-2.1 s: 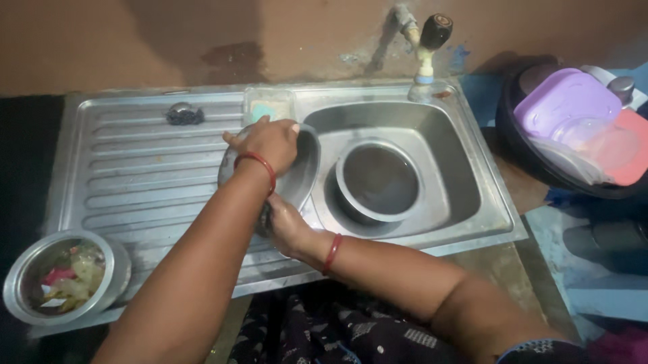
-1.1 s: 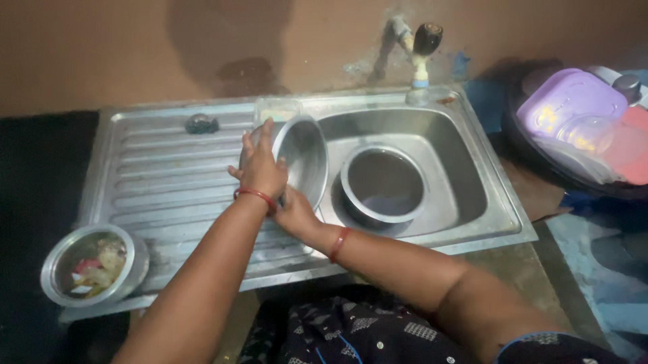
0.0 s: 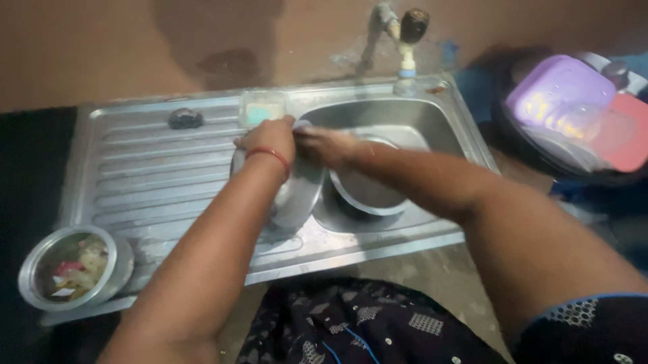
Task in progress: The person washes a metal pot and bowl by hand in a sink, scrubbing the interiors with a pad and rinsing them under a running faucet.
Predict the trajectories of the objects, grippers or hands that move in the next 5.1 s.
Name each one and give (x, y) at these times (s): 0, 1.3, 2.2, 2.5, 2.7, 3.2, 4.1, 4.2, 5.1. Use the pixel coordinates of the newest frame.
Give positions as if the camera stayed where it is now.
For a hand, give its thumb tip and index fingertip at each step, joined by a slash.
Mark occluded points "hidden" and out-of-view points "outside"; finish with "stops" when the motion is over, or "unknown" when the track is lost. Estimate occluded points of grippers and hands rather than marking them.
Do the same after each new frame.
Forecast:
aluminium pot with blackened base: (283, 182) (278, 175) (310, 168) (342, 155) (359, 155) (374, 157) (306, 104) (317, 105) (366, 129)
dark scouring pad: (303, 136) (291, 135) (324, 109) (352, 97) hidden hidden (364, 126) (378, 116) (356, 103)
left hand: (280, 129)/(289, 125) (274, 132)/(286, 116) (289, 172)/(299, 144) (326, 160)/(331, 141) (339, 153)/(336, 124) (342, 149)/(341, 128) (277, 133)/(256, 120) (282, 131)/(257, 129) (354, 117)/(342, 127)
right hand: (311, 168)/(291, 159) (306, 173)/(290, 153) (322, 115)/(309, 119) (364, 89)/(355, 93) (367, 98)/(360, 103) (351, 115)/(350, 114) (350, 130)/(357, 129) (364, 117)/(373, 112) (354, 138)/(371, 83)

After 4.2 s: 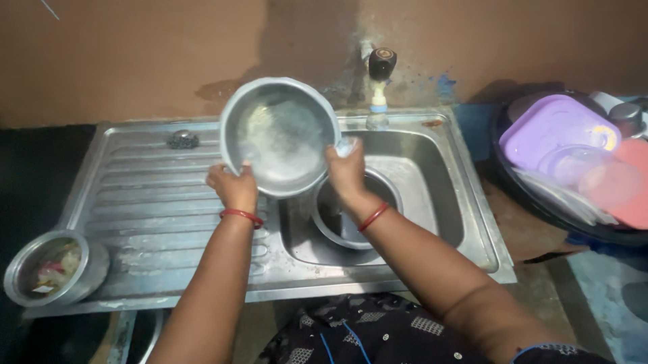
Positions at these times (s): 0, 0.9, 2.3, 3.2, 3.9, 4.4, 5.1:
aluminium pot with blackened base: (280, 136) (311, 164) (312, 147) (270, 145) (199, 159) (185, 161) (193, 192)
dark scouring pad: (344, 148) (303, 138) (303, 125) hidden (206, 150) (195, 174) (235, 167)
left hand: (245, 160)/(221, 158) (290, 154)/(293, 160) (273, 143)/(296, 146) (224, 173)/(235, 177) (150, 164)/(179, 170) (137, 164)/(162, 185) (138, 195)/(153, 199)
right hand: (329, 149)/(340, 143) (300, 172)/(318, 119) (298, 161)/(309, 89) (333, 135)/(305, 140) (219, 174)/(214, 146) (203, 205)/(210, 173) (215, 135)/(225, 142)

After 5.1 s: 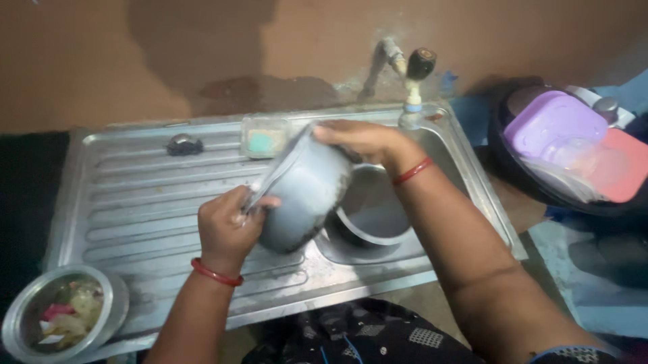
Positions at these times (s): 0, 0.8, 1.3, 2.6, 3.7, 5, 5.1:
aluminium pot with blackened base: (300, 189) (235, 189) (268, 191) (393, 185) (397, 191) (397, 193) (393, 188)
dark scouring pad: (340, 157) (336, 155) (291, 125) (341, 113) stops
black faucet knob: (421, 64) (421, 64) (421, 64) (405, 54) (414, 56) stops
left hand: (268, 195)/(267, 198) (246, 234)/(255, 222) (259, 245)/(269, 242) (402, 61)/(404, 29) (369, 168)/(366, 146) (374, 177)/(368, 167) (375, 177)/(372, 164)
right hand: (319, 131)/(305, 138) (335, 148)/(328, 140) (298, 118)/(299, 95) (439, 175)/(443, 187) (374, 147)/(373, 144) (376, 150)/(369, 145) (379, 149)/(382, 153)

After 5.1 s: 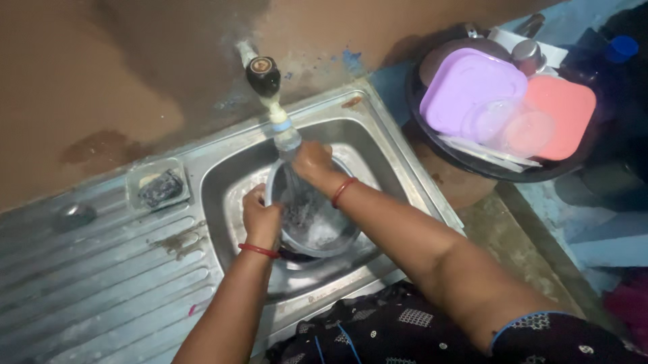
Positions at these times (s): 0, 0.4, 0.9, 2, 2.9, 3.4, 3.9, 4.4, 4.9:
aluminium pot with blackened base: (312, 205) (315, 210) (298, 212) (279, 187) (333, 148) (331, 187) (311, 197) (300, 195) (314, 192)
left hand: (283, 204)/(279, 190) (286, 207)/(281, 196) (261, 221)/(251, 200) (238, 219)/(235, 207) (281, 172)/(290, 169) (291, 141)/(302, 155) (274, 196)/(278, 164) (265, 193)/(253, 163) (284, 187)/(269, 162)
right hand: (291, 167)/(296, 168) (288, 179)/(294, 172) (321, 177)/(323, 173) (323, 182)/(312, 171) (385, 142)/(381, 131) (354, 225)/(339, 217) (295, 165)/(290, 165) (298, 178)/(302, 174) (311, 169)/(313, 168)

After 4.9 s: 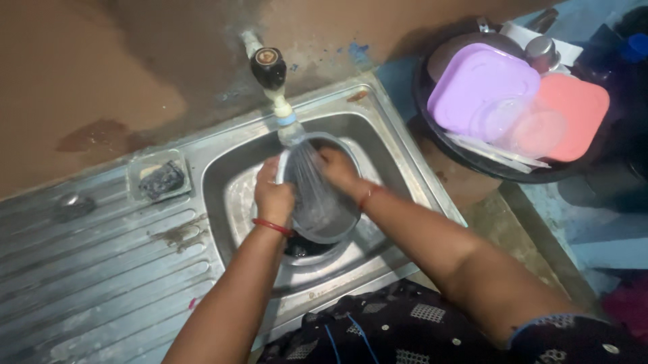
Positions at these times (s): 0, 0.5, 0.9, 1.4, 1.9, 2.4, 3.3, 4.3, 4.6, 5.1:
aluminium pot with blackened base: (318, 188) (308, 179) (312, 165) (369, 134) (363, 133) (301, 211) (226, 202) (208, 196) (188, 202) (214, 208)
black faucet knob: (268, 68) (268, 68) (268, 68) (259, 57) (242, 57) (245, 70) stops
left hand: (288, 183)/(273, 156) (287, 160)/(282, 150) (253, 125)/(250, 117) (279, 57)/(255, 33) (263, 70)/(234, 19) (241, 178)/(258, 177) (198, 246)/(193, 212) (202, 243)/(180, 221) (167, 251)/(121, 222) (187, 249)/(152, 218)
right hand: (314, 165)/(317, 163) (296, 154)/(290, 150) (337, 158)/(339, 151) (430, 139)/(411, 130) (429, 134)/(409, 125) (322, 255)/(308, 249) (248, 272)/(230, 244) (308, 230)/(306, 227) (299, 205)/(301, 205) (276, 220)/(271, 213)

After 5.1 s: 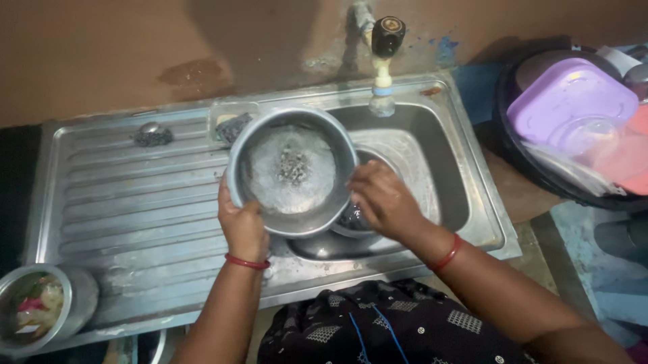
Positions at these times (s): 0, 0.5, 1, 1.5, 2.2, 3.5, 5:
aluminium pot with blackened base: (292, 172) (221, 201) (182, 240) (176, 241) (177, 240) (179, 231) (179, 219)
dark scouring pad: (233, 127) (233, 127) (232, 136) (263, 108) (235, 126) (239, 126) hidden
clear soap dish with green soap: (232, 123) (232, 123) (232, 123) (232, 123) (229, 128) (239, 126) (217, 144)
left hand: (260, 203)/(236, 166) (182, 224)/(160, 186) (149, 234)/(134, 199) (167, 220)/(161, 187) (165, 219)/(162, 188) (163, 212)/(155, 182) (164, 168)/(168, 164)
right hand: (354, 197)/(350, 189) (346, 175)/(350, 160) (242, 159)/(240, 134) (279, 87)/(283, 96) (246, 133)/(241, 125) (255, 131)/(241, 110) (188, 196)/(165, 218)

